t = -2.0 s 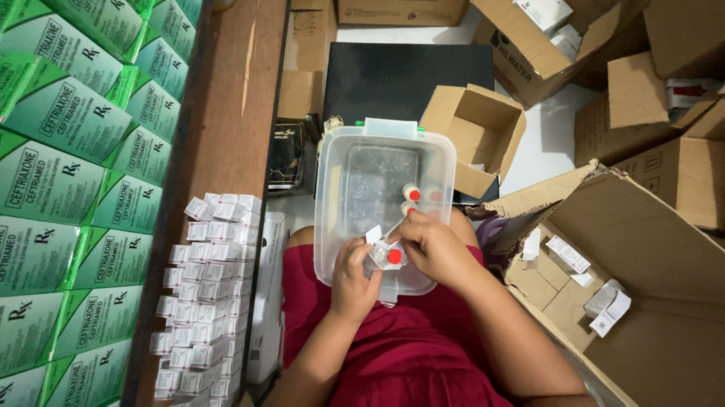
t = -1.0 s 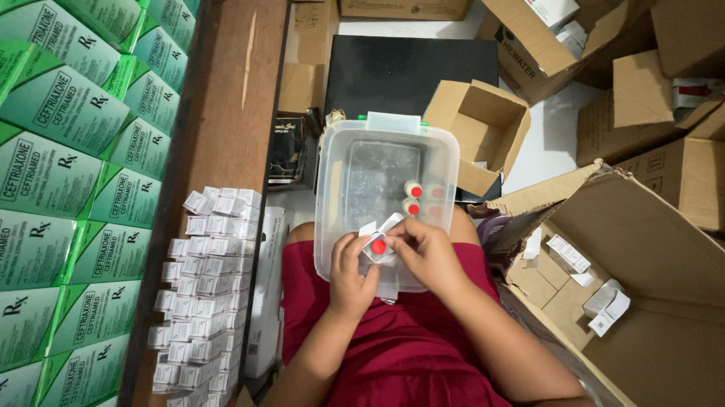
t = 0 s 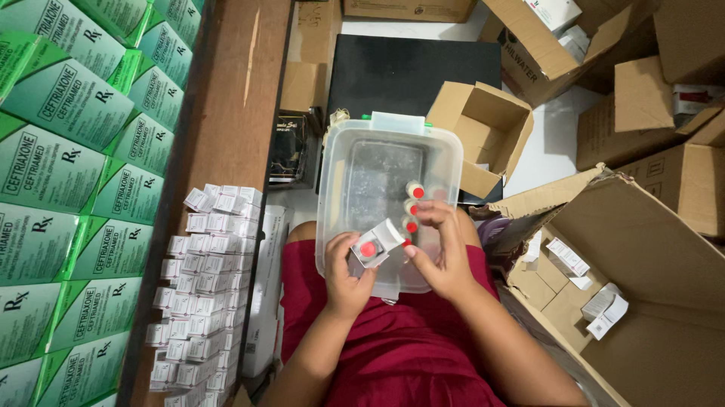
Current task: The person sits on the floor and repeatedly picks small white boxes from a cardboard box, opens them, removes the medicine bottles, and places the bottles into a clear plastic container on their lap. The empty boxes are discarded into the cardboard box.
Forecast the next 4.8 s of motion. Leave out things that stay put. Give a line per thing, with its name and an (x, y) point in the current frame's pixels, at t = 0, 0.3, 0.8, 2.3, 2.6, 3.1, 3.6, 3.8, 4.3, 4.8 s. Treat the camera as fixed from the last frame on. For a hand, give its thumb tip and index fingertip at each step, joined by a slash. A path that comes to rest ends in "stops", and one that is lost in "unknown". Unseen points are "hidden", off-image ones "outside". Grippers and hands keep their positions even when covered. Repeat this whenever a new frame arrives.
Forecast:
clear plastic container: (389, 203) (389, 203) (389, 203) (377, 175) (377, 159) (381, 159) (389, 178) (385, 186) (355, 186) (350, 195)
small white medicine box: (375, 246) (374, 249) (369, 251) (178, 353) hidden hidden hidden hidden hidden hidden
left hand: (373, 261)/(354, 240) (379, 263)/(371, 243) (384, 257)/(358, 235) (195, 338)/(161, 347) (118, 386)/(105, 390) (133, 383)/(116, 393) (162, 355)/(151, 358) (224, 334)/(222, 336) (376, 261)/(374, 249) (390, 265)/(383, 247)
right hand: (408, 247)/(419, 216) (384, 258)/(390, 237) (380, 254)/(382, 234) (396, 219)/(396, 208) (396, 206)/(398, 196) (397, 204)/(400, 195) (424, 210)/(407, 205) (432, 218)/(415, 214) (529, 244)/(531, 235) (516, 262)/(523, 241)

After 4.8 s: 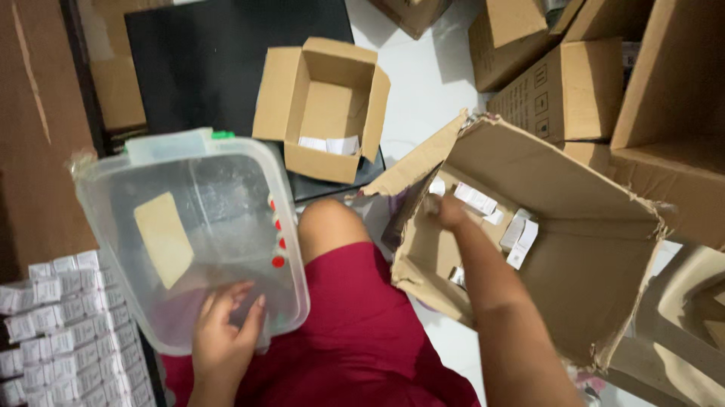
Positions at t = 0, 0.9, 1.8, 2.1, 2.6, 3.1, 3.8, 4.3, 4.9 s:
clear plastic container: (193, 240) (194, 263) stops
small white medicine box: (436, 189) (260, 273) (232, 296) (230, 300) (236, 307) (238, 307) (238, 310) (247, 310) (223, 282)
left hand: (262, 302)/(249, 284) (270, 298)/(234, 270) (234, 304)/(225, 300) (229, 307)/(224, 298) (238, 311)/(244, 299) (228, 310)/(221, 290) (237, 312)/(237, 296) (256, 311)/(227, 287) (235, 279)/(223, 255)
right hand: (425, 215)/(426, 192) (281, 276)/(270, 246) (263, 304)/(261, 288) (260, 299)/(269, 292) (251, 283)/(266, 280) (267, 309)/(267, 297) (266, 311)/(266, 287) (250, 284)/(257, 282) (245, 310)/(234, 292)

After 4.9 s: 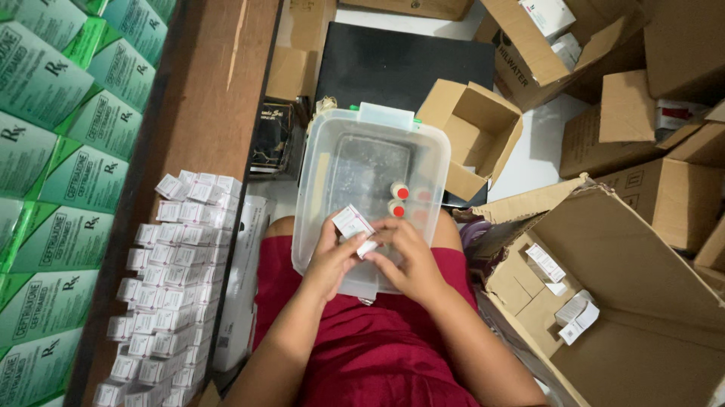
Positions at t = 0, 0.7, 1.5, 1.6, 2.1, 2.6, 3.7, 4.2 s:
small white medicine box: (356, 230) (364, 241) (347, 244) (344, 244) (350, 243) (347, 242) (354, 233) (354, 248)
red-capped medicine vial: hidden hidden (383, 239) (383, 239) hidden hidden (363, 241) (354, 242)
left hand: (357, 235)/(349, 212) (344, 221)/(349, 209) (347, 247)/(336, 212) (341, 249)/(333, 211) (339, 250)/(335, 212) (343, 252)/(336, 214) (349, 254)/(345, 208) (341, 254)/(342, 219)
right hand: (371, 259)/(373, 239) (397, 257)/(373, 243) (386, 270)/(358, 264) (403, 247)/(382, 228) (369, 259)/(374, 254) (379, 261)/(377, 248) (364, 253)/(357, 240) (485, 159)/(482, 155)

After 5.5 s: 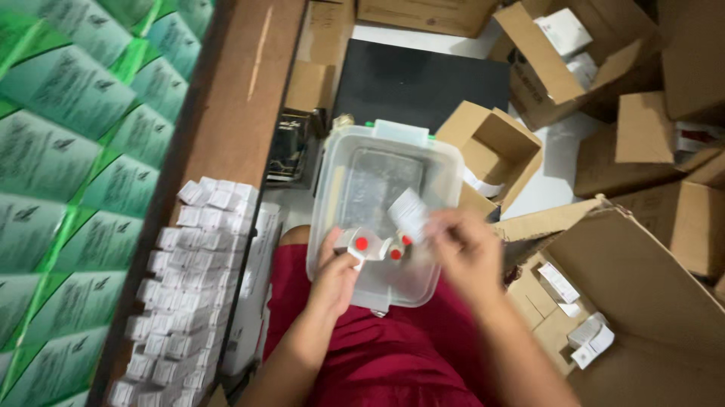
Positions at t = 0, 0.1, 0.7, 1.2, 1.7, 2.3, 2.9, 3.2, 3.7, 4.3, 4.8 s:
small white medicine box: (360, 245) (355, 247) (355, 246) (352, 245) (355, 248) (356, 250) (363, 255) (366, 260) (366, 260) (366, 259) (366, 248)
folded white paper leaflet: (409, 214) (374, 247) (371, 251) (372, 246) (371, 250) hidden hidden hidden hidden hidden hidden
left hand: (353, 258)/(339, 227) (354, 259)/(338, 226) (363, 266)/(341, 228) (360, 265)/(341, 228) (360, 270)/(344, 228) (356, 268)/(347, 228) (361, 259)/(352, 226) (367, 262)/(364, 234) (356, 262)/(366, 236) (368, 257)/(371, 241) (366, 244)/(368, 230)
right hand: (433, 232)/(432, 222) (395, 260)/(390, 254) (378, 259)/(375, 252) (368, 260)/(371, 250) (367, 265)/(367, 261) (366, 264)/(367, 262) (375, 275)/(372, 256) (370, 285)/(371, 257) (375, 265)/(373, 255) (375, 252)/(376, 245) (369, 257)/(362, 239)

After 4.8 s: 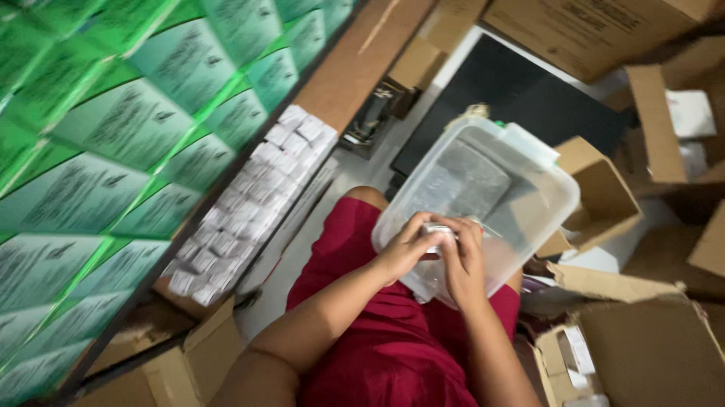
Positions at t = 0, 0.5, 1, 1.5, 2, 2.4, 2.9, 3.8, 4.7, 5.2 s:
clear plastic container: (478, 209) (478, 209) (458, 193) (462, 189) (468, 190) (471, 194) (477, 206) (484, 211) (474, 202) (470, 195)
small white medicine box: (436, 235) (435, 252) (218, 237) hidden hidden hidden hidden hidden hidden hidden
small white medicine box: outside outside outside outside outside outside outside outside (585, 395) (585, 395)
folded white paper leaflet: hidden hidden hidden hidden hidden hidden hidden hidden outside (622, 386)
left hand: (435, 232)/(439, 221) (446, 276)/(435, 221) (236, 241)/(211, 224) (150, 222)/(136, 224) (164, 212)/(154, 214) (248, 217)/(240, 215) (456, 271)/(461, 263) (469, 304)/(475, 300) (472, 311)/(479, 306) (463, 307)/(470, 302)
right hand: (440, 243)/(440, 224) (432, 263)/(443, 237) (412, 264)/(414, 250) (410, 262)/(408, 249) (413, 263)/(411, 250) (474, 253)/(474, 250) (604, 349)/(608, 351) outside outside (627, 384)/(629, 371)

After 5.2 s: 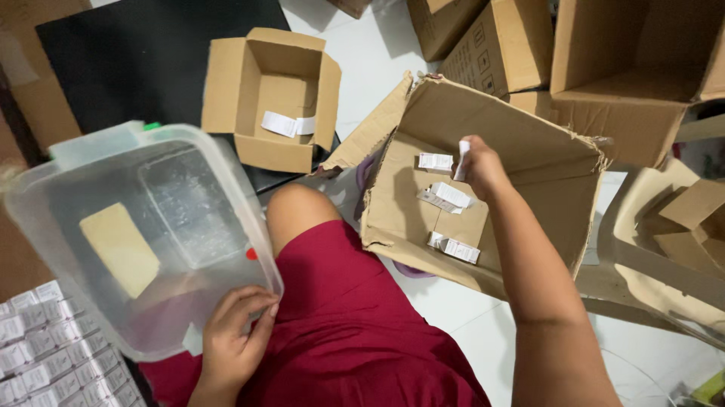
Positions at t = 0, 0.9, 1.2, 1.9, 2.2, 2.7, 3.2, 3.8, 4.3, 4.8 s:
clear plastic container: (147, 240) (148, 256) stops
small white medicine box: (446, 197) (416, 172) (292, 249) (274, 289) (274, 307) (276, 314) (276, 310) (246, 303) (229, 308) (224, 303)
folded white paper leaflet: (462, 159) (450, 174) (323, 243) (296, 268) (303, 271) (299, 287) (294, 299) (299, 301) (304, 303) (298, 309)
left hand: (273, 306)/(272, 298) (279, 299)/(268, 285) (295, 290)/(264, 235) (285, 305)/(233, 295) (298, 336)/(247, 302) (298, 322)/(261, 308) (286, 323)/(256, 316) (271, 330)/(265, 332) (263, 343)/(238, 366) (267, 335)/(251, 352)
right hand: (462, 156)/(457, 143) (427, 191)/(426, 176) (303, 268)/(288, 241) (280, 302)/(265, 250) (303, 318)/(270, 257) (289, 328)/(278, 288) (282, 338)/(252, 302) (292, 346)/(279, 317) (283, 325)/(284, 312) (278, 332)/(280, 321)

